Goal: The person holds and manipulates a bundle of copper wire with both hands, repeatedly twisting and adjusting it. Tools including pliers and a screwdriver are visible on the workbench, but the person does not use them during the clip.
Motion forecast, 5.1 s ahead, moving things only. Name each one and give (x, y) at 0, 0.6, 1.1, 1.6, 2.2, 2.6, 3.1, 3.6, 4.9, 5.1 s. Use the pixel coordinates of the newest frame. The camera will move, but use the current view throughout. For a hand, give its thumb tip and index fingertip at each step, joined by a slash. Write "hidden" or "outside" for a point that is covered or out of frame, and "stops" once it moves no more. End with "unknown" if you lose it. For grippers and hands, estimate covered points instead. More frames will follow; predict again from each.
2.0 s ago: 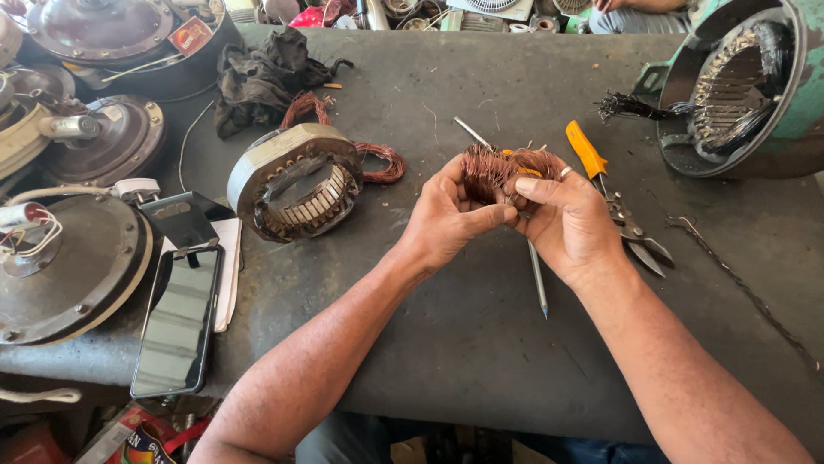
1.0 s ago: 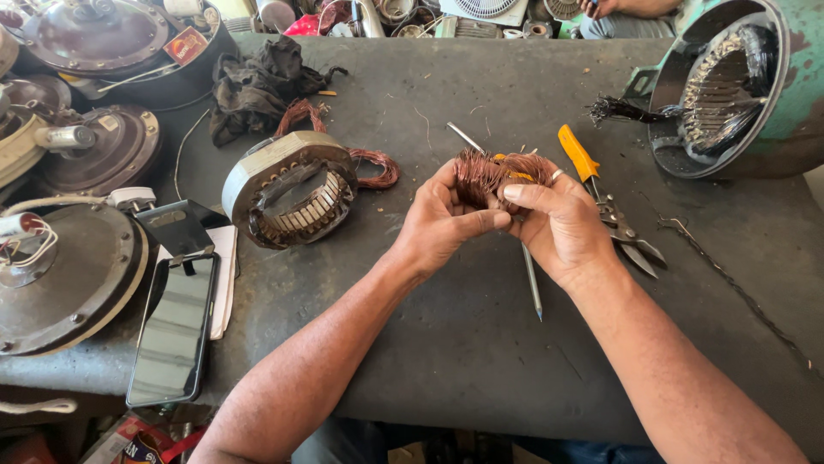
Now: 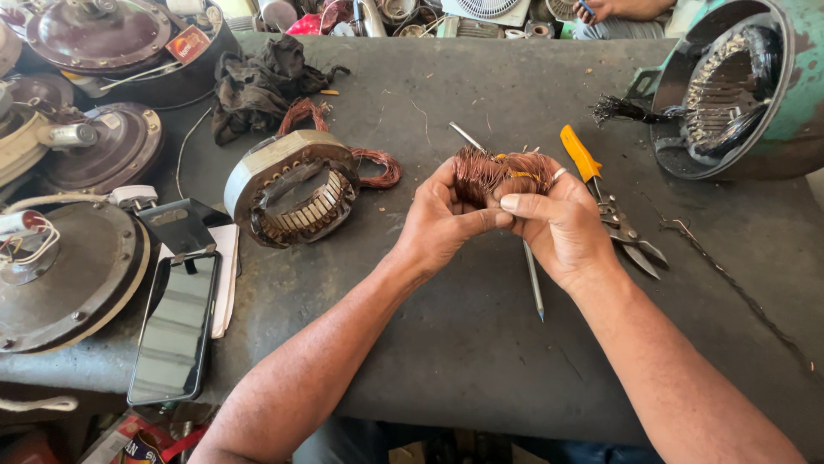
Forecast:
right hand: (509, 195)/(512, 171) (530, 181)/(521, 165) (524, 179)/(521, 160) (531, 173)/(522, 161) (529, 174)/(520, 159) (526, 174)/(519, 156) (522, 182)/(515, 161) (526, 189)/(520, 158) (515, 193)/(519, 161) (522, 195)/(523, 163)

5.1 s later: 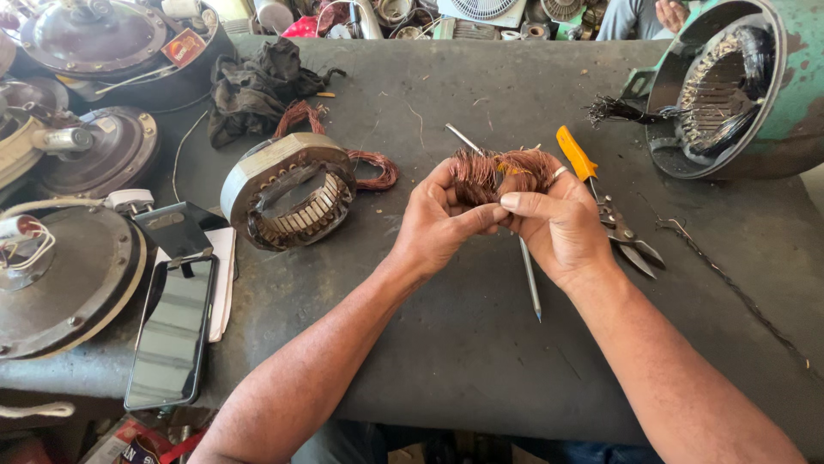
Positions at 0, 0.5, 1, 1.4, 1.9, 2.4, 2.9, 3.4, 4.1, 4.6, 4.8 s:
left hand: (497, 207)/(489, 174) (490, 204)/(481, 168) (501, 200)/(496, 177) (479, 187)/(482, 183) (486, 196)/(495, 202) (484, 188)/(492, 198) (487, 197)/(492, 201) (487, 198)/(492, 201) (487, 195)/(495, 200) (443, 168)/(421, 144) (505, 184)/(468, 147)
right hand: (517, 196)/(518, 164) (514, 185)/(507, 167) (532, 170)/(509, 156) (534, 169)/(520, 167) (530, 164)/(515, 184) (522, 173)/(510, 182) (519, 175)/(520, 187) (522, 172)/(516, 186) (524, 186)/(511, 182) (540, 181)/(535, 171) (535, 174)/(527, 172)

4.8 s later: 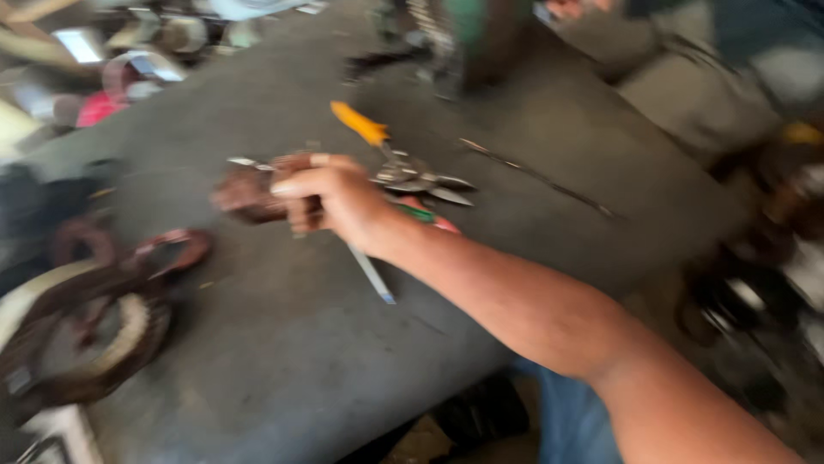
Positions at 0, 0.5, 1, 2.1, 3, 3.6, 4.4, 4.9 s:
copper wire bundle: (264, 191) (276, 184) (270, 187) (248, 186) (239, 190) (245, 192) (242, 183) (236, 183)
left hand: (195, 226)/(143, 202) (472, 187)/(459, 162) (474, 182)/(460, 162) (252, 223)/(224, 194) (256, 219)/(252, 203) (260, 221)/(254, 195) (232, 204)/(248, 198) (200, 194)/(226, 189)
right hand: (287, 185)/(283, 185) (295, 176)/(301, 181) (285, 179)/(289, 184) (282, 187)/(270, 182) (272, 184)/(264, 185) (270, 192)/(267, 190) (280, 178)/(264, 173) (283, 176)/(267, 177)

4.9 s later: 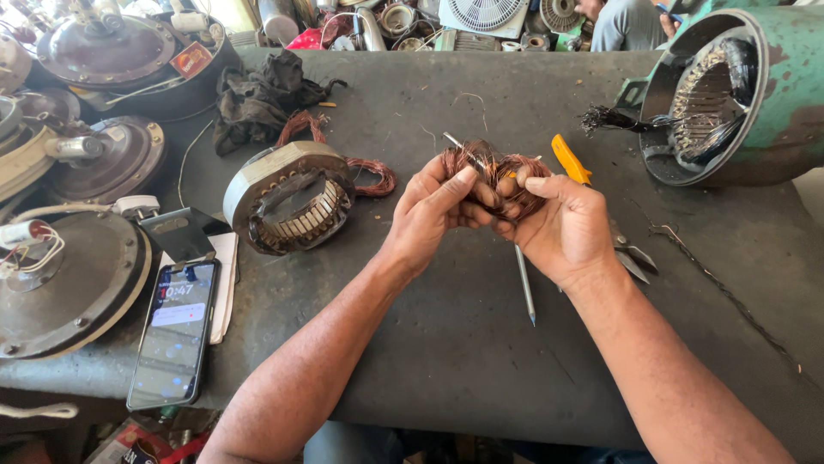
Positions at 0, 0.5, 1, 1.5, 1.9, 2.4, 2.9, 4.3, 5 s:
left hand: (465, 169)/(481, 172) (490, 209)/(487, 173) (485, 201)/(483, 179) (494, 209)/(490, 192) (488, 196)/(487, 192) (494, 202)/(488, 199) (497, 204)/(492, 194) (499, 211)/(492, 179) (503, 215)/(499, 174)
right hand: (538, 180)/(521, 175) (512, 198)/(518, 175) (515, 197)/(527, 186) (518, 195)/(512, 178) (528, 192)/(519, 173) (518, 192)/(506, 178) (517, 192)/(510, 185) (518, 192)/(507, 186) (506, 194)/(502, 185)

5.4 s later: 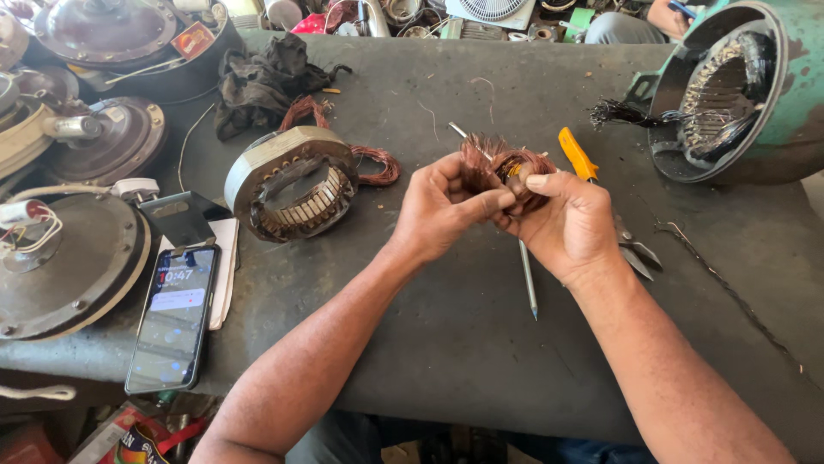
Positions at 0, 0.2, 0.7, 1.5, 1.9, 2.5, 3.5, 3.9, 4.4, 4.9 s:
left hand: (505, 195)/(502, 172) (499, 188)/(492, 178) (507, 199)/(513, 157) (503, 205)/(507, 157) (504, 202)/(509, 161) (503, 198)/(504, 163) (506, 200)/(511, 166) (499, 190)/(497, 168) (491, 181)/(494, 171) (497, 204)/(501, 204)
right hand: (539, 175)/(524, 165) (549, 180)/(529, 171) (544, 158)/(530, 168) (523, 181)/(517, 182) (520, 184)/(516, 184) (521, 183)/(517, 183) (522, 183)/(520, 186) (529, 181)/(522, 181) (547, 175)/(534, 175) (539, 155)/(521, 178)

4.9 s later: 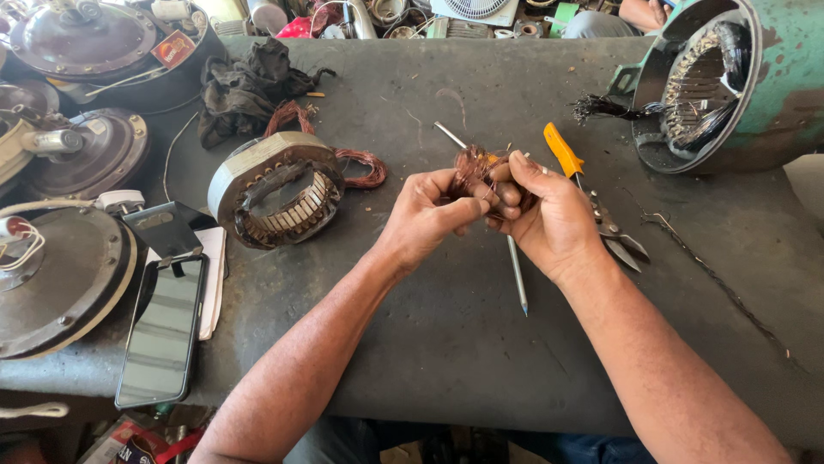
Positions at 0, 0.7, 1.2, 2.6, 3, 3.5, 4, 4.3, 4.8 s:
left hand: (480, 203)/(484, 203) (476, 197)/(474, 176) (475, 192)/(465, 172) (471, 185)/(461, 159) (457, 172)/(457, 154) (464, 190)/(464, 160) (465, 194)/(465, 162) (474, 191)/(470, 160) (479, 187)/(474, 163)
right hand: (520, 153)/(503, 177) (510, 169)/(507, 177) (516, 165)/(505, 177) (533, 179)/(525, 186) (543, 182)/(533, 184) (531, 168)/(509, 177) (505, 187)/(494, 182) (515, 187)/(500, 187) (513, 186)/(491, 183)

